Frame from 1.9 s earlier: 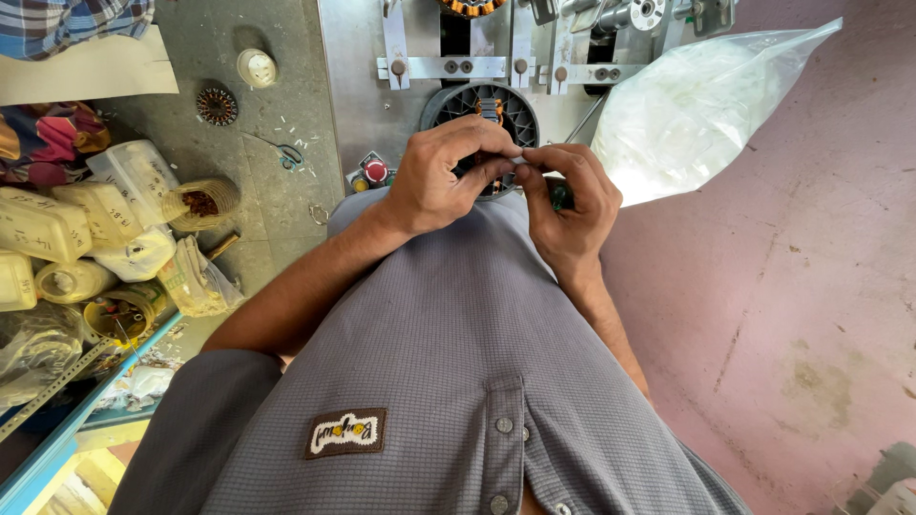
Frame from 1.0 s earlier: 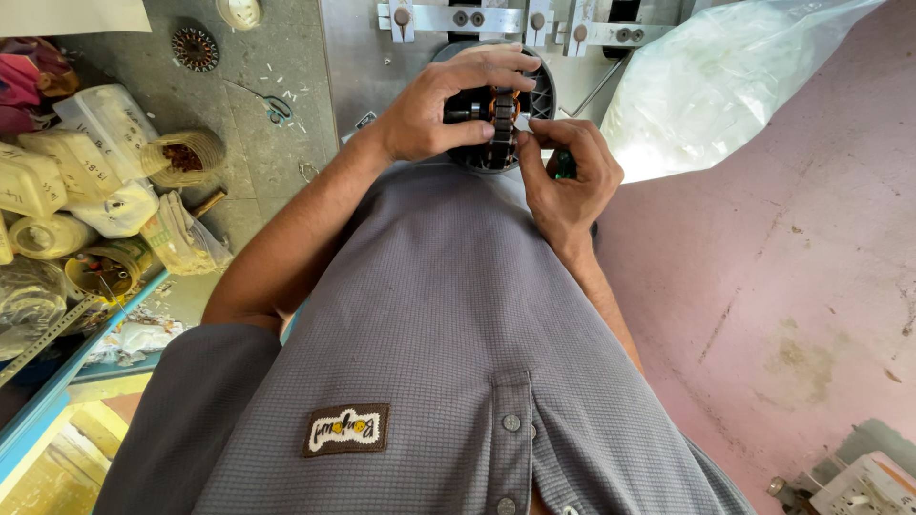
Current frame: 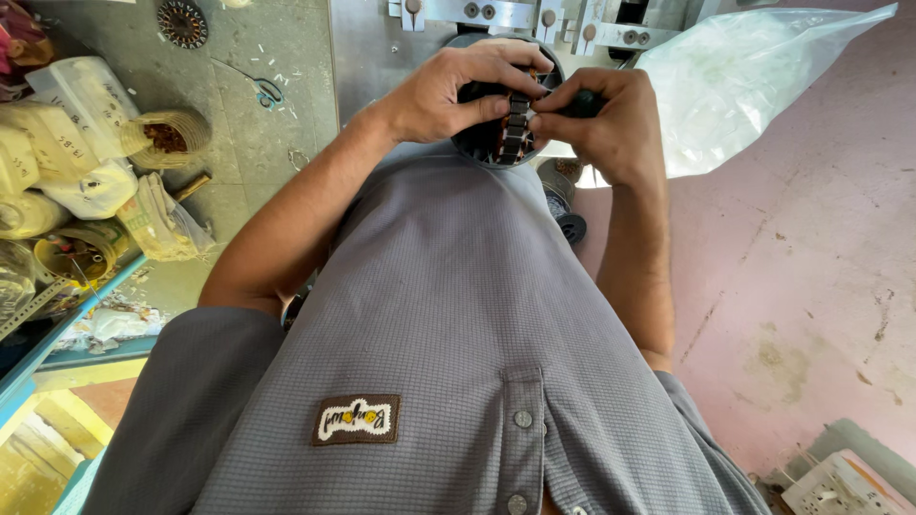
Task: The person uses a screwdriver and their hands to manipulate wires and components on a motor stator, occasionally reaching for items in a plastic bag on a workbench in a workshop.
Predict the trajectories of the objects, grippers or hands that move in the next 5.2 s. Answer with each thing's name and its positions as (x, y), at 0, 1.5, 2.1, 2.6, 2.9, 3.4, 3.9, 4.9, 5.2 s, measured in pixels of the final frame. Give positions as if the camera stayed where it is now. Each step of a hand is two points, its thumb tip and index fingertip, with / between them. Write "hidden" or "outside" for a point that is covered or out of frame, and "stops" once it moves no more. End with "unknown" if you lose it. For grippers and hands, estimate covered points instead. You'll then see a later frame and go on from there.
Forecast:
green-handled screwdriver: (581, 103) (644, 115) (591, 168) (570, 177) (590, 172) (574, 146) (619, 140) (593, 126) (619, 138)
left hand: (511, 116)/(535, 93) (520, 166)/(554, 34) (521, 155)/(557, 67) (515, 126)/(542, 103) (514, 127)/(541, 107) (516, 132)/(539, 107) (513, 123)/(538, 104) (509, 132)/(531, 108) (509, 123)/(532, 99)
right hand: (534, 119)/(544, 108) (655, 108)/(676, 96) (560, 150)/(624, 174) (545, 154)/(583, 203) (555, 150)/(605, 182) (551, 137)/(596, 156) (581, 127)/(647, 134) (557, 123)/(609, 115) (590, 123)/(657, 125)

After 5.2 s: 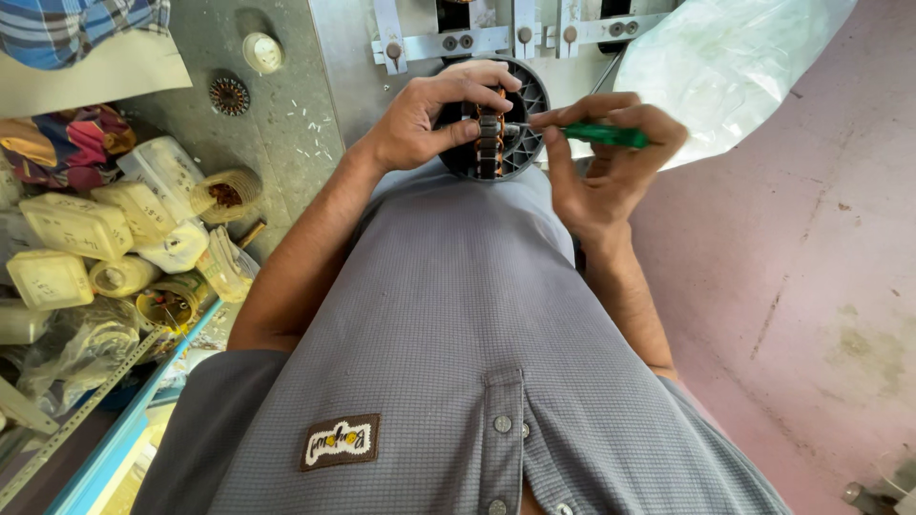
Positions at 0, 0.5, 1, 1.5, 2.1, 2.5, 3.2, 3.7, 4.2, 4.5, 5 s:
copper-wound motor stator with shaft: (490, 129) (500, 117) (496, 118) (496, 118) (496, 118) (496, 118) (499, 111) (497, 116) (517, 98) (538, 82) (564, 49)
green-handled screwdriver: (587, 133) (741, 113) (699, 90) (704, 93) (710, 97) (728, 110) (597, 141) (593, 134) (627, 132) (660, 149) (666, 141)
small white insulation strip: hidden hidden hidden hidden (700, 102) (653, 107) (540, 119) (540, 118) (576, 115) (614, 143) (613, 136)
left hand: (484, 136)/(504, 109) (479, 96)/(488, 74) (400, 142)/(397, 126) (400, 156)/(399, 131) (398, 146)/(400, 123) (387, 90)/(383, 73) (461, 102)/(458, 91) (432, 102)/(414, 89) (455, 87)/(441, 89) (476, 64)/(467, 72) (498, 48)/(482, 48)
right hand: (559, 123)/(618, 114) (731, 109)/(722, 101) (686, 92)/(687, 80) (683, 91)/(679, 79) (693, 93)/(698, 95) (705, 89)/(720, 95) (548, 125)/(557, 118) (554, 125)/(558, 117) (585, 120)/(592, 115) (623, 143)/(629, 137) (623, 135)/(629, 127)

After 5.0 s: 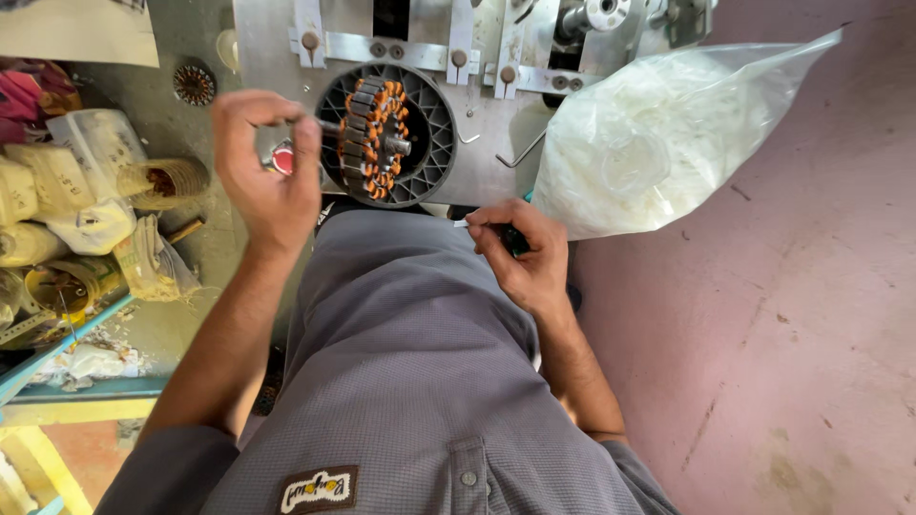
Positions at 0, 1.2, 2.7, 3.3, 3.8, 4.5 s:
copper-wound motor stator with shaft: (371, 136) (81, 170) stops
green-handled screwdriver: (514, 239) (371, 238) (380, 218) (274, 61) (122, 55) hidden
small white insulation strip: (461, 223) (333, 198) (332, 177) (274, 184) (280, 213) (237, 153)
left hand: (317, 121)/(304, 116) (316, 194)/(314, 192) (323, 177)/(315, 166) (260, 181)/(259, 172) (269, 204)/(274, 200) (252, 171)/(245, 157)
right hand: (474, 224)/(476, 218) (349, 204)/(345, 201) (341, 178)/(347, 174) (251, 69)/(262, 24) (128, 66)/(127, 36) (237, 156)/(227, 121)

